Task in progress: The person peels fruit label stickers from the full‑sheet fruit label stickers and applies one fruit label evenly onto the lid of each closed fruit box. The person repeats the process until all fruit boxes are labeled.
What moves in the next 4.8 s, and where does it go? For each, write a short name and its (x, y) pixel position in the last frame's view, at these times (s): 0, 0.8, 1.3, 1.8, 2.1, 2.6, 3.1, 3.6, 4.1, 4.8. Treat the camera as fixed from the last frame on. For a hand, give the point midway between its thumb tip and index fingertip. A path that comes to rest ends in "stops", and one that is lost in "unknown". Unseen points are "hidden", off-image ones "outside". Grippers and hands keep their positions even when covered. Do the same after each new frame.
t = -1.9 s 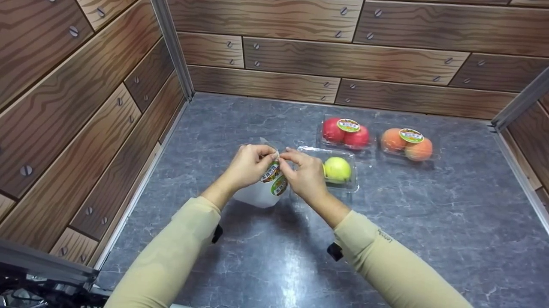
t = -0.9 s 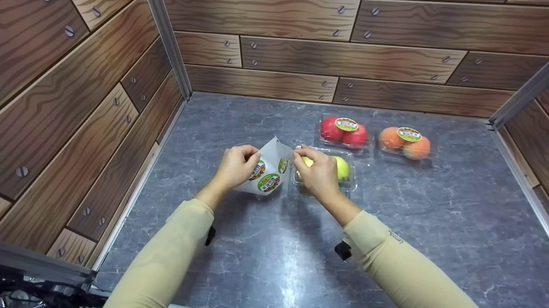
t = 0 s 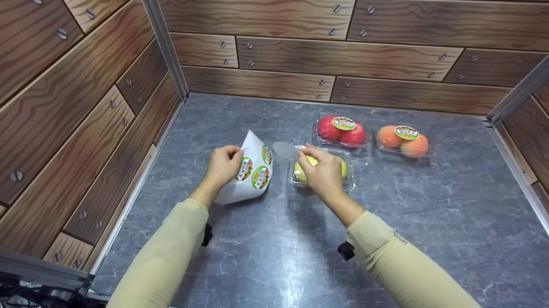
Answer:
white sheet of fruit label stickers: (245, 174) (234, 172) stops
oval fruit label sticker: (286, 151) (294, 150) (298, 150) (303, 151) (310, 151) (316, 151) stops
left hand: (252, 157) (231, 160) (228, 163) (227, 156) (246, 144) (289, 145) (305, 152) (308, 158) (308, 157) (311, 154)
right hand: (306, 156) (315, 156) (318, 157) (324, 157) (330, 157) (336, 156) (332, 158) (333, 159) (333, 160) (337, 155)

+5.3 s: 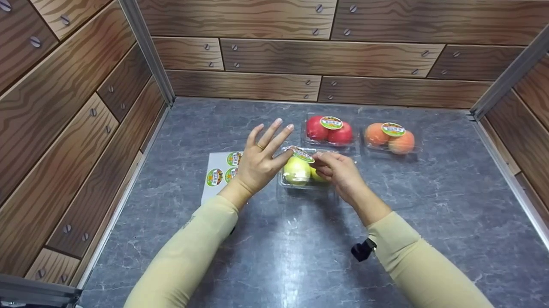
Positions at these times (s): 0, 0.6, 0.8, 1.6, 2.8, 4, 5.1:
left hand: (298, 155) (299, 156) (299, 156) (297, 152) (307, 164) stops
right hand: (321, 160) (321, 161) (319, 162) (328, 160) (332, 164) stops

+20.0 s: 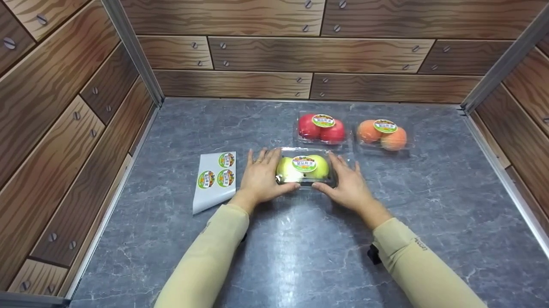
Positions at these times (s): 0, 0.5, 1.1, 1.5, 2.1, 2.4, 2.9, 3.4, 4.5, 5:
oval fruit label sticker: (305, 163) (304, 164) (303, 164) (298, 166) (289, 166) (284, 165) (279, 163) (268, 158) (261, 143) (260, 136)
clear plastic box of green fruit: (304, 169) (303, 169) (302, 169) (298, 170) (287, 171) (284, 170) (278, 168) (267, 162) (260, 147) (259, 140)
right hand: (328, 172) (327, 173) (327, 174) (322, 176) (312, 175) (308, 175) (302, 173) (290, 167) (283, 152) (281, 145)

